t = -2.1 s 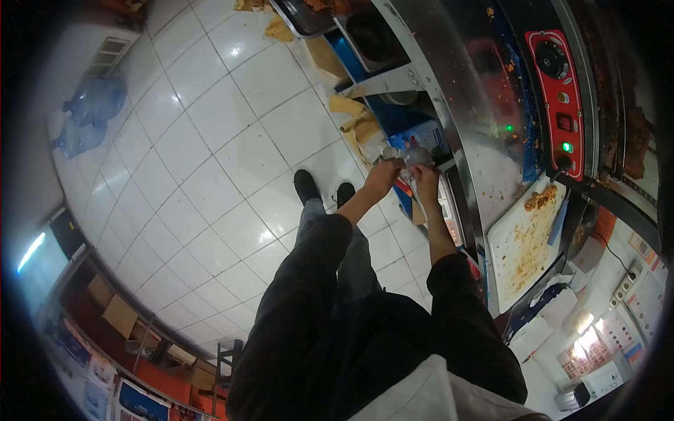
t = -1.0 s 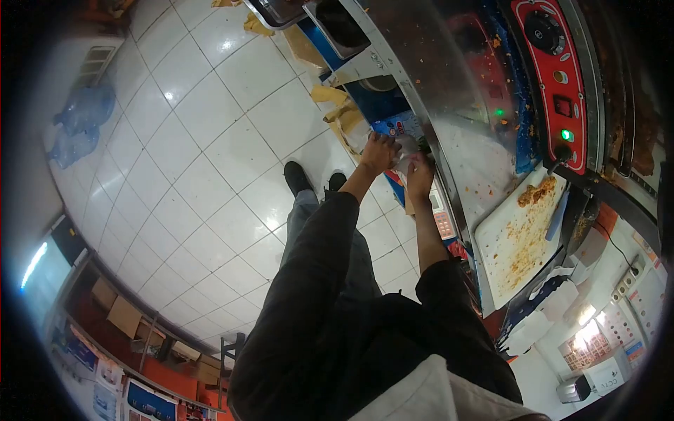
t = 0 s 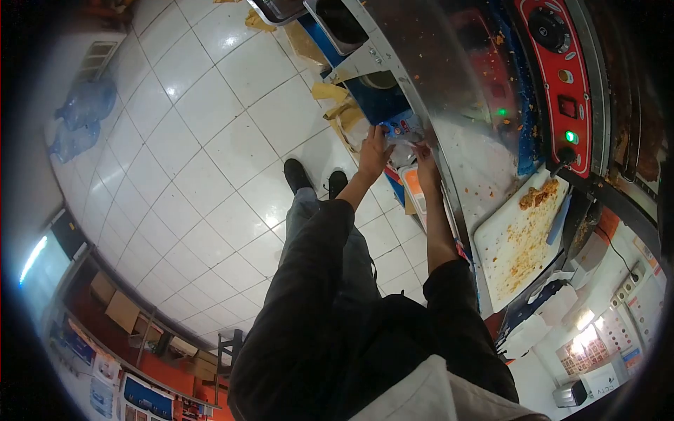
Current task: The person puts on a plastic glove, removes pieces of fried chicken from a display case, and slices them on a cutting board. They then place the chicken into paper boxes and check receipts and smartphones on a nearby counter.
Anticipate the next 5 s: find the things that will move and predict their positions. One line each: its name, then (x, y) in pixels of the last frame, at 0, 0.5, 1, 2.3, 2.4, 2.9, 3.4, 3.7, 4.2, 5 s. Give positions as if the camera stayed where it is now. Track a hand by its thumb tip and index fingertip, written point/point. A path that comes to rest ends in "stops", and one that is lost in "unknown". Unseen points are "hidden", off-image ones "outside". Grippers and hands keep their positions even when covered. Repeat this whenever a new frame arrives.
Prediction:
left hand: (396, 144)/(388, 127) (414, 149)/(416, 142) (413, 147)/(413, 143) (407, 142)/(411, 136) (404, 143)/(409, 136) (395, 118)/(393, 113) (347, 140)/(343, 135) (305, 151)/(297, 147) (205, 396)/(159, 365) outside
right hand: (414, 143)/(415, 142) (428, 144)/(427, 145) (415, 150)/(415, 149) (414, 150)/(414, 148) (413, 149)/(414, 147) (412, 157)/(414, 156) (383, 144)/(382, 139) (342, 252)/(356, 179) (387, 372)/(358, 320) outside

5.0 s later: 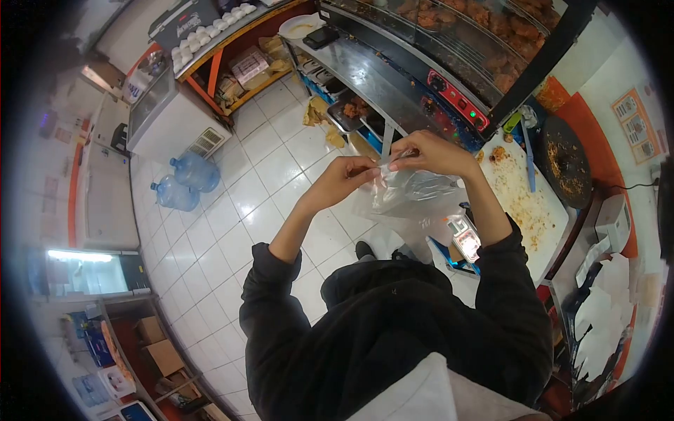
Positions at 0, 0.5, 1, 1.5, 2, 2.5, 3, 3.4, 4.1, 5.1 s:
sliding glass door: (490, 47) (490, 47) (490, 47) (490, 47) (490, 47) (490, 47) (490, 47) (486, 5) outside outside
left hand: (378, 176)/(379, 174) (398, 195)/(397, 199) (399, 196)/(386, 204) (396, 190)/(392, 203) (405, 184)/(396, 194) (461, 225)/(448, 217) (501, 230)/(496, 219) (514, 54)/(515, 35) (475, 130)/(481, 108) (427, 81)/(427, 89)
right hand: (392, 168)/(400, 161) (399, 203)/(408, 203) (388, 211)/(390, 211) (388, 204)/(387, 207) (403, 197)/(404, 197) (464, 178)/(484, 165) (526, 163)/(532, 156) (549, 146)/(553, 147) (525, 79)/(558, 104) outside

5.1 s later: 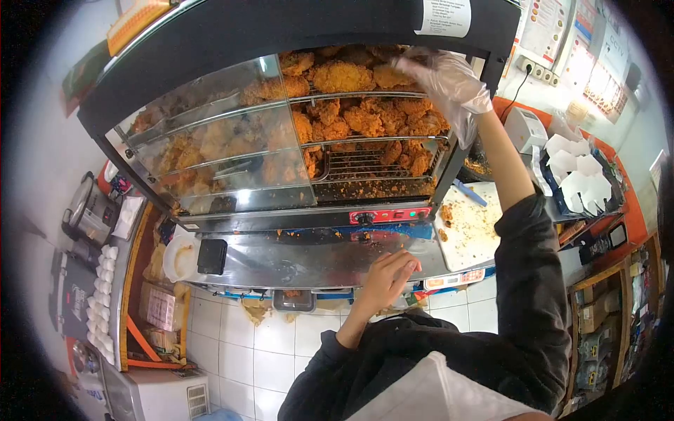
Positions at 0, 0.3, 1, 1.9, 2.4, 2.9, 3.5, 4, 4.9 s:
pair of fried chicken cutlets: hidden hidden hidden (401, 147) (496, 152) (492, 158) (487, 166) stops
fried chicken cutlet: (392, 76) (392, 76) (392, 76) (392, 76) (392, 76) (392, 76) (392, 76) (399, 76) (475, 141)
left hand: (412, 262)/(414, 266) (406, 264)/(408, 268) (385, 267)/(389, 273) (409, 261)/(411, 270) (380, 251)/(385, 260) (377, 265)/(382, 272) (360, 266)/(367, 273) (398, 257)/(402, 265) (380, 254)/(385, 262)
right hand: (402, 72)/(414, 58) (387, 63)/(377, 36) (416, 72)/(401, 57) (438, 150)/(419, 134) (493, 158)/(496, 147) (481, 111)/(489, 89) (426, 84)/(398, 61) (427, 85)/(411, 62) (475, 141)/(485, 135)

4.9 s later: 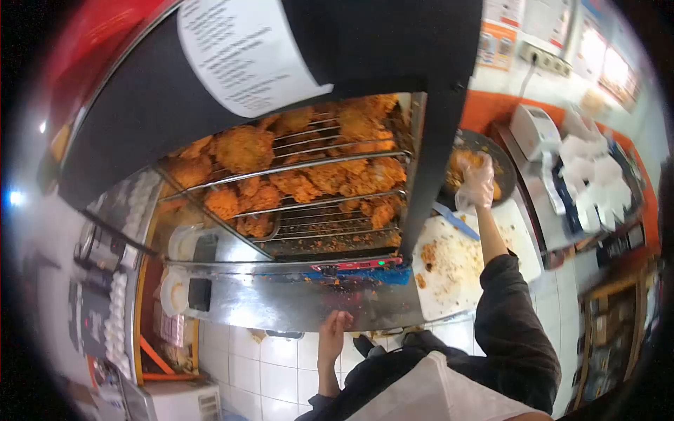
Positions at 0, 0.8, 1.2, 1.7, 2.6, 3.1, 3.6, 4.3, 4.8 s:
fried chicken cutlet: (465, 164) hidden hidden hidden (467, 179) (467, 179) hidden hidden hidden
fried chicken cutlet: hidden hidden hidden (318, 105) (495, 154) (491, 171) stops
left hand: (340, 311)/(348, 316) (312, 312)/(322, 316) (301, 323)/(311, 327) (295, 326)/(306, 331) (358, 303)/(366, 309) (353, 300)/(360, 304) (301, 317)/(310, 321) (265, 319)/(277, 322) (264, 313)/(275, 316)
right hand: (464, 165)/(478, 155) (317, 109)/(307, 90) (312, 102)/(310, 88) (340, 121)/(338, 90) (496, 164)/(500, 154) (489, 180)/(494, 151) (348, 66)/(338, 39) (360, 31)/(369, 7) (314, 48)/(320, 22)

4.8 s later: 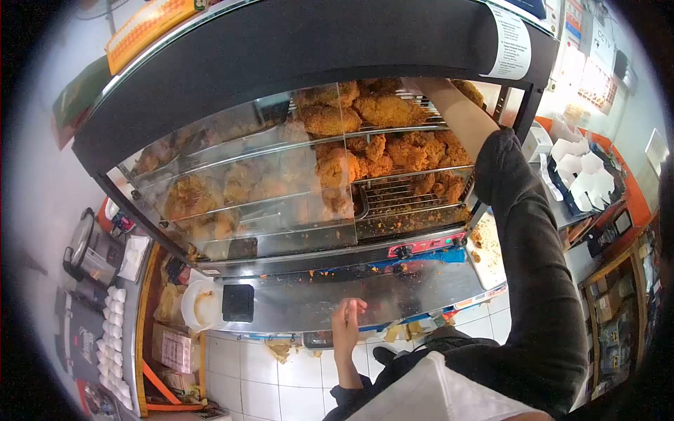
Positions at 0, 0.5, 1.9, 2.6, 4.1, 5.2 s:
sliding glass door: (276, 174) (276, 174) (276, 174) (280, 176) (477, 158) (477, 158)
blue kitchen knife: (496, 208) (496, 208) (496, 208) (496, 208) (496, 208) (528, 227)
large fried chicken cutlets: hidden (446, 107) (491, 218) stops
oval fried chicken cutlet: hidden hidden hidden (421, 90) (491, 258) (491, 258)
left hand: (352, 300)/(362, 303) (360, 305)/(369, 309) (397, 242)/(398, 241) (304, 187)/(270, 169) (541, 251)/(538, 248) (530, 236)/(515, 222)
right hand: (402, 56)/(408, 37) (478, 121)/(466, 91) (503, 133)/(497, 110) (462, 110)/(451, 94) (538, 192)/(529, 188) (548, 231)/(537, 222)

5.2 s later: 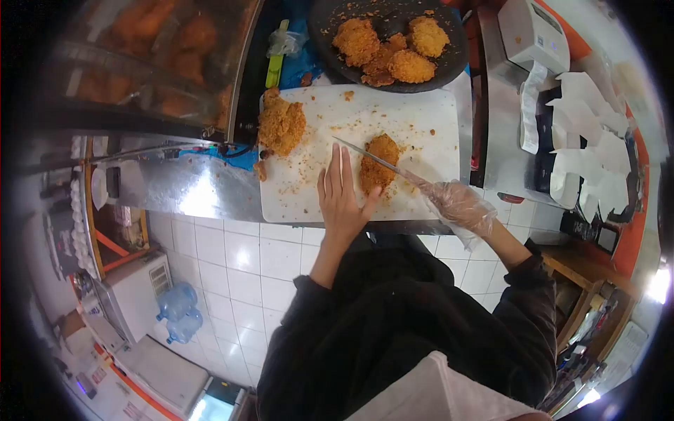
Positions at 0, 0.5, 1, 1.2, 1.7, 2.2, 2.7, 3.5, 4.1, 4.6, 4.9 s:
blue kitchen knife: (388, 164) (388, 162) (380, 179) (371, 178) (390, 153) (401, 147) (408, 121) stops
oval fried chicken cutlet: (379, 164) (379, 164) (379, 164) (379, 164) (379, 164) (379, 164) (374, 164) (362, 150) (349, 153) (381, 138) (588, 191)
left hand: (379, 183)/(348, 147) (363, 170)/(353, 134) (358, 190)/(349, 154) (352, 183)/(346, 149) (364, 165)/(359, 129) (369, 141)/(365, 111) (313, 196)/(297, 153) unknown
right hand: (435, 195)/(409, 168) (432, 178)/(394, 154) (424, 196)/(388, 175) (408, 194)/(382, 174) (430, 189)/(400, 162) (421, 158)/(404, 139) (378, 174)/(372, 122) (376, 170)/(387, 122) (378, 144)/(372, 132) (457, 176)/(442, 137) (620, 212)/(627, 200)

